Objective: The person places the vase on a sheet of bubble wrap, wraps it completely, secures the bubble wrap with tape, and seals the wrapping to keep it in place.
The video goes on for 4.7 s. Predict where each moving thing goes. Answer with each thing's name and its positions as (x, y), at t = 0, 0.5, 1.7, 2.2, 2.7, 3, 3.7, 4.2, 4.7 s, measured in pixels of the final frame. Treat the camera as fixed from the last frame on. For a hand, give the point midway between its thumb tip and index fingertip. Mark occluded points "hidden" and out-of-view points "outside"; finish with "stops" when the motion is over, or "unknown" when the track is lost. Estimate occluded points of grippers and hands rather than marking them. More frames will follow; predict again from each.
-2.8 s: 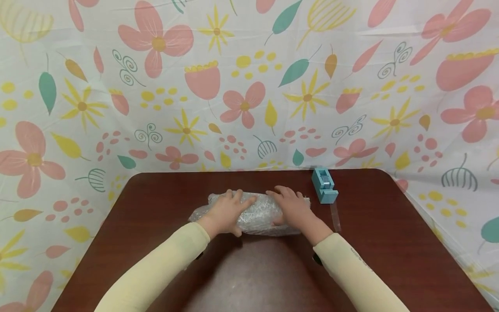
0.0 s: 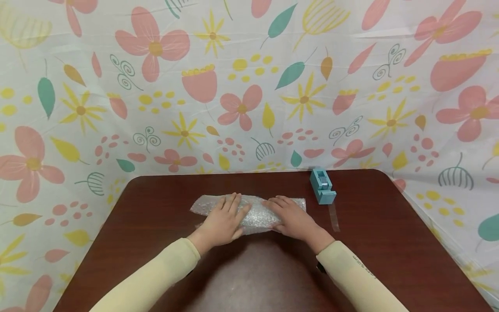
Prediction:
right hand: (275, 215) (285, 213) (283, 219) (274, 208) (273, 209) (273, 209) (272, 206) (271, 202) (271, 206)

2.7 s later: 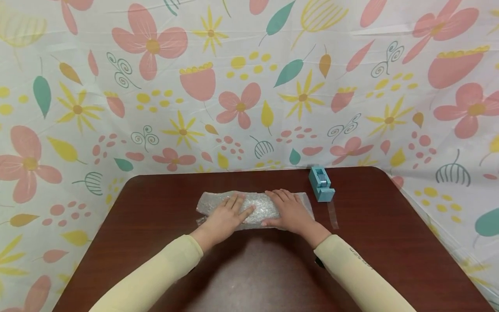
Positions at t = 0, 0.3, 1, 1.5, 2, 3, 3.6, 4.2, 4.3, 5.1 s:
right hand: (272, 208) (272, 207) (271, 204) (271, 200) (271, 205) (270, 207) (281, 205) (280, 203) (279, 201) (275, 196)

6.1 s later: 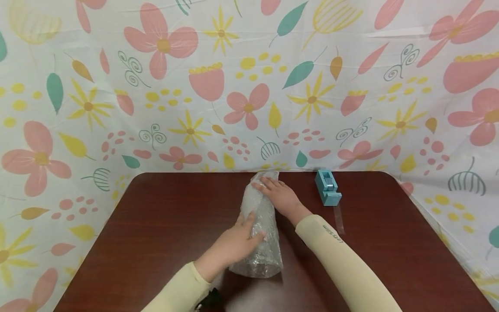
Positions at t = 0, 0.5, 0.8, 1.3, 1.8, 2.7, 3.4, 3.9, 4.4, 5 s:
left hand: (266, 221) (261, 223) (267, 223) (278, 231) stops
right hand: (272, 190) (272, 191) (272, 190) (268, 189) (270, 188) (306, 185) (344, 190) (353, 196) (348, 199) (343, 201)

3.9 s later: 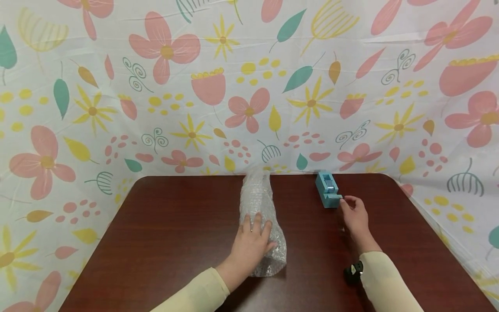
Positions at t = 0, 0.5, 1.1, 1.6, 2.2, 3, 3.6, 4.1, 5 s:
strip of clear tape: (342, 220) (342, 219) (341, 219) (341, 219) (341, 219) (341, 219) (334, 209) (317, 199) (285, 201)
right hand: (353, 198) (348, 201) (343, 202) (343, 202) (342, 204) (347, 202) (337, 187) (316, 184) (283, 191)

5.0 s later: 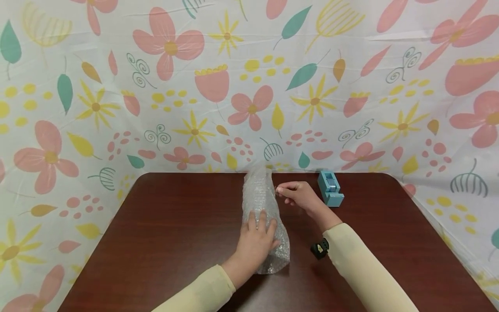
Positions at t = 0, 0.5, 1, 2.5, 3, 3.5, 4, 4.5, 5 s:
strip of clear tape: (288, 199) (279, 198) (269, 197) (264, 198) stops
right hand: (286, 190) (277, 189) (267, 191) (260, 196) (262, 194) (276, 196) (284, 197) (283, 202) (282, 203)

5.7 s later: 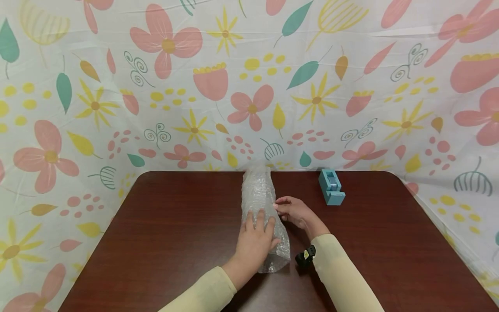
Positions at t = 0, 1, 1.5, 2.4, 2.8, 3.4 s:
left hand: (284, 229) (284, 228) (280, 229) (277, 228) (281, 225) (259, 217)
right hand: (282, 204) (281, 205) (278, 207) (277, 210) (280, 211) (284, 216)

